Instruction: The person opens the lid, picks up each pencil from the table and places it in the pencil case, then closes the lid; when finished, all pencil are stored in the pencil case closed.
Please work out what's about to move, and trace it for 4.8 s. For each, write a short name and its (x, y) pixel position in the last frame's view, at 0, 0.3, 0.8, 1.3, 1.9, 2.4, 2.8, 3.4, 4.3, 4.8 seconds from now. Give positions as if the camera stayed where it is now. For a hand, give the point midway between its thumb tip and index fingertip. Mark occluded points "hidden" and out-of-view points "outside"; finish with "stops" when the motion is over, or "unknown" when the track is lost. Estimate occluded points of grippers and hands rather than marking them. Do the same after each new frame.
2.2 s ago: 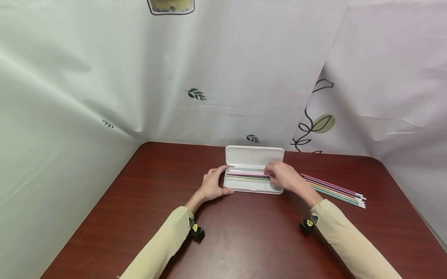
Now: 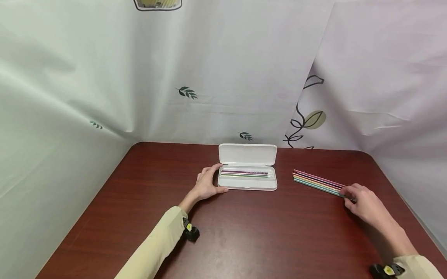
teal pencil: (322, 189) (322, 189) (322, 190) (322, 190) (321, 189) (315, 185) (304, 181) (285, 176) (258, 172) (249, 170)
right hand: (344, 201) (344, 201) (344, 201) (343, 202) (344, 200) (337, 196) (326, 191) (306, 183) (280, 176) (271, 175)

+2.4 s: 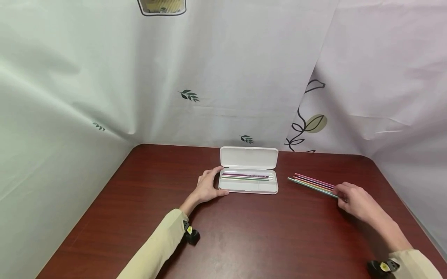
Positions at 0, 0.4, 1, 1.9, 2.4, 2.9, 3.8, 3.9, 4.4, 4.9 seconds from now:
teal pencil: (316, 188) (305, 184) (286, 179) (259, 175) (250, 173) stops
right hand: (338, 200) (327, 194) (307, 186) (281, 179) (272, 177) (266, 177) (272, 174) (280, 174) (327, 191) (344, 200)

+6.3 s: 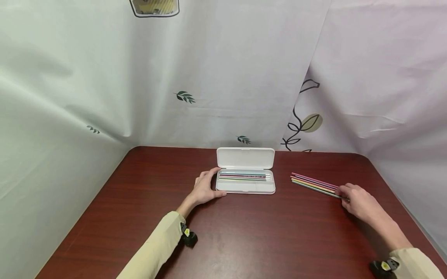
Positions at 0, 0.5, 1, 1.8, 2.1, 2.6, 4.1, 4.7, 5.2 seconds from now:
pale green pencil: (320, 191) (319, 191) (315, 188) (304, 184) (294, 181) (281, 178) (246, 176) stops
right hand: (341, 201) (341, 202) (337, 199) (325, 194) (317, 190) (302, 186) (266, 179) (261, 179) (259, 180)

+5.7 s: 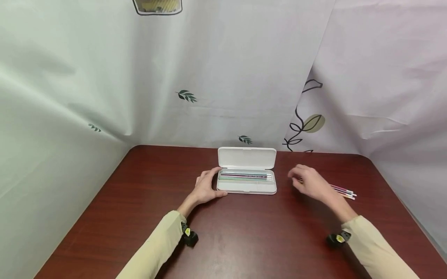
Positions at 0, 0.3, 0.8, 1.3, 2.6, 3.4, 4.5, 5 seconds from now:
yellow pencil: (342, 195) (342, 195) (322, 190) (323, 191) (313, 187) (290, 182) (255, 176) (247, 176)
right hand: (290, 180) (323, 190) (341, 199) (341, 199) (331, 196) (306, 187) (279, 180) (269, 179)

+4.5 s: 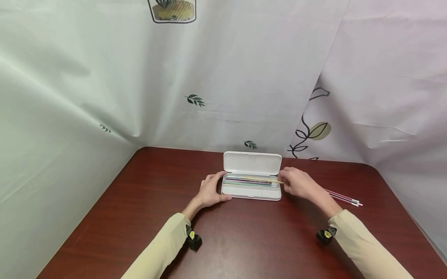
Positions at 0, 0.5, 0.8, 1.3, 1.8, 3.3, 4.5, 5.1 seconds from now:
yellow pencil: (261, 180) (253, 179) (251, 180) stops
right hand: (284, 185) (274, 184) (269, 184) (266, 183) (264, 183) (344, 202) (348, 205) (348, 206)

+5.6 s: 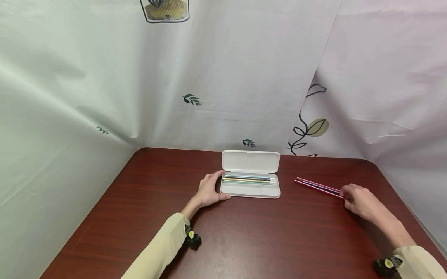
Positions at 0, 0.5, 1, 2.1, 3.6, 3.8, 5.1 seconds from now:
pink pencil: (323, 191) (317, 187) (309, 184) (282, 180) (251, 176) stops
right hand: (346, 202) (340, 198) (332, 195) (304, 187) (272, 181) (270, 181) (276, 180)

